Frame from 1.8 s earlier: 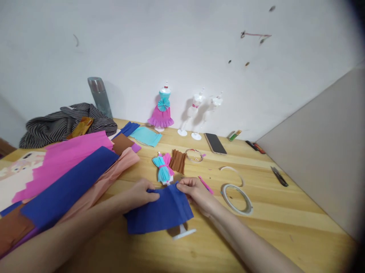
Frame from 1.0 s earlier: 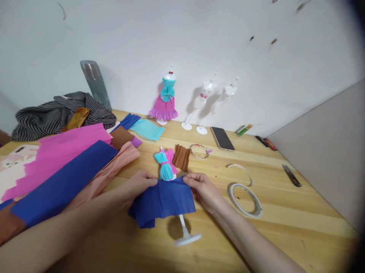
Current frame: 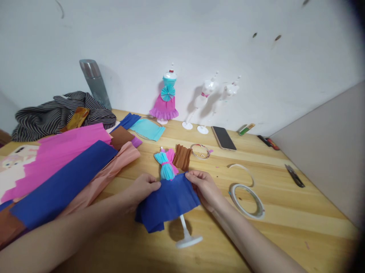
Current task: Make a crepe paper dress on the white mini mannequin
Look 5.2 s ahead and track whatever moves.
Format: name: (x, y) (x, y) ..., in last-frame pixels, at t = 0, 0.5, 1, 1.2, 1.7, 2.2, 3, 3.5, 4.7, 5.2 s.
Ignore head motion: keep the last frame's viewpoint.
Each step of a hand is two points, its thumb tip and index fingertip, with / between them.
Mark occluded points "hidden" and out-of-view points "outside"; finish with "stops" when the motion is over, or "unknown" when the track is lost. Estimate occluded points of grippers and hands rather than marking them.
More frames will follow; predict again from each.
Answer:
left hand: (165, 185)/(154, 191) (162, 187)/(156, 192) (164, 186)/(155, 189) (163, 183)/(157, 188) (163, 184)/(158, 188) (171, 202)/(175, 195) (168, 203)/(171, 188) (167, 205)/(172, 190) (169, 203)/(174, 188) (168, 202)/(173, 194)
right hand: (183, 173)/(188, 183) (182, 175)/(187, 184) (181, 173)/(188, 182) (182, 173)/(185, 177) (179, 186)/(172, 179) (179, 187)/(172, 180) (178, 188)/(174, 178) (179, 188)/(174, 176) (179, 186)/(174, 180) (178, 187)/(172, 180)

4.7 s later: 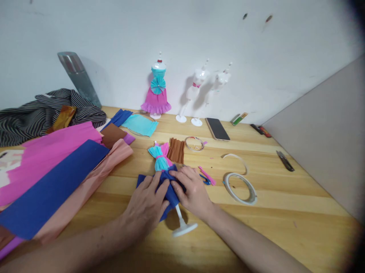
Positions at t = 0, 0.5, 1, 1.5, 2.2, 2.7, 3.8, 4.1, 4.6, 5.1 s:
dark blue crepe paper skirt piece: (167, 193) (167, 192) (166, 190) (165, 190) (165, 188) (163, 187) (155, 189) (154, 191) (154, 191) (161, 187)
left hand: (163, 198)/(168, 183) (163, 197)/(167, 188) (163, 196)/(168, 185) (163, 200)/(167, 179) (167, 208)/(169, 177) (168, 201)/(168, 174) (175, 236)/(186, 222) (187, 253)/(184, 232) (182, 239)/(186, 227) (164, 199)/(163, 203)
right hand: (173, 180)/(168, 175) (172, 182)/(166, 174) (169, 180)/(166, 169) (171, 179)/(168, 168) (172, 177)/(169, 167) (173, 176)/(170, 167) (175, 174)/(170, 168) (172, 182)/(166, 177) (171, 181)/(166, 175) (178, 178)/(186, 194)

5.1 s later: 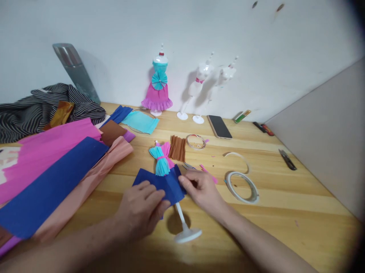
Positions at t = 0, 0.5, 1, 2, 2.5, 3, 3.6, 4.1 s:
dark blue crepe paper skirt piece: (162, 187) (163, 189) (164, 191) (165, 188) (164, 187) (156, 189) (155, 191) (159, 184)
left hand: (165, 199)/(165, 203) (160, 198)/(159, 200) (157, 194)/(155, 186) (157, 194)/(156, 186) (158, 197)/(161, 184) (192, 263)/(184, 234) (185, 244)/(187, 233) (162, 196)/(163, 194)
right hand: (179, 177)/(187, 194) (178, 218)/(192, 223) (177, 217)/(190, 226) (180, 192)/(194, 203) (179, 176)/(172, 171) (176, 180)/(173, 176) (173, 181)/(168, 173) (178, 177)/(170, 173)

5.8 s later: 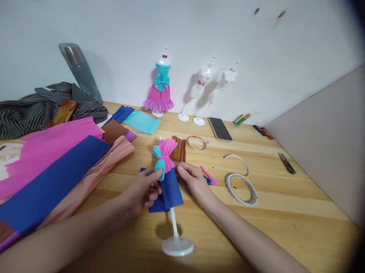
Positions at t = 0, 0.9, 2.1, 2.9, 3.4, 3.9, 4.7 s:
dark blue crepe paper skirt piece: (168, 191) (168, 199) (169, 195) (195, 198) (196, 213) (192, 210) (185, 206)
white mini mannequin with pink and turquoise bodice: (168, 180) (168, 187) (167, 181) (167, 190) (167, 195) (162, 195) (162, 193)
left hand: (167, 169)/(160, 178) (165, 182)/(165, 183) unknown
right hand: (175, 166)/(180, 178) (174, 179)/(177, 184) (187, 174)/(171, 163) (220, 188)/(192, 168) (183, 196)/(184, 193) (181, 186)/(183, 191) (177, 179)/(177, 184)

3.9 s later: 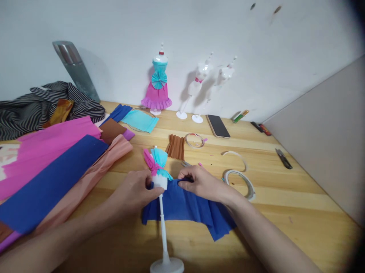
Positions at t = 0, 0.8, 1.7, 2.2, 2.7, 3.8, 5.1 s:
dark blue crepe paper skirt piece: (190, 206) (184, 202) (184, 205) (184, 205) (183, 204) (186, 201) (188, 200)
left hand: (160, 186)/(148, 189) (150, 176)/(145, 183) (152, 173)/(153, 178) (154, 174)/(159, 177) (156, 172)/(160, 178) (157, 176)/(160, 181) (155, 177)/(161, 181)
right hand: (179, 183)/(181, 188) (175, 176)/(175, 182) (172, 180)/(162, 178) (170, 179)/(161, 172) (170, 175)/(164, 176) (175, 167)/(175, 170) (171, 174)/(170, 167)

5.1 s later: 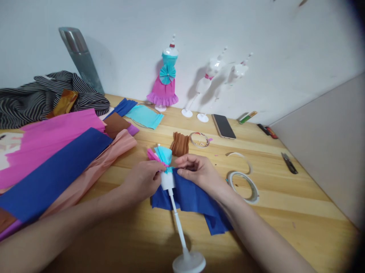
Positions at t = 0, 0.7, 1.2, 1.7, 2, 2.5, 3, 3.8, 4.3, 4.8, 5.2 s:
dark blue crepe paper skirt piece: (193, 199) (189, 202) (185, 206) (182, 207) (184, 208) (189, 208) (190, 207) (193, 201) stops
white mini mannequin with pink and turquoise bodice: (170, 190) (167, 190) (163, 189) (161, 189) (161, 190) (169, 191) stops
left hand: (159, 174)/(165, 178) (159, 168)/(167, 168) (159, 167)/(167, 169) (158, 162)/(163, 163) (159, 165)/(164, 167) (160, 179)/(167, 167) (163, 182)/(170, 181) (174, 196)/(176, 184) (170, 190)/(173, 185) (171, 193)/(175, 183) (172, 194)/(175, 185)
right hand: (176, 172)/(176, 164) (177, 176)/(172, 173) (174, 180)/(163, 175) (171, 183)/(160, 177) (172, 183)/(161, 178) (173, 179)/(162, 172) (174, 176)/(165, 165) (178, 171)/(170, 165) (182, 175)/(181, 174) (183, 176)/(181, 183) (179, 170)/(177, 174)

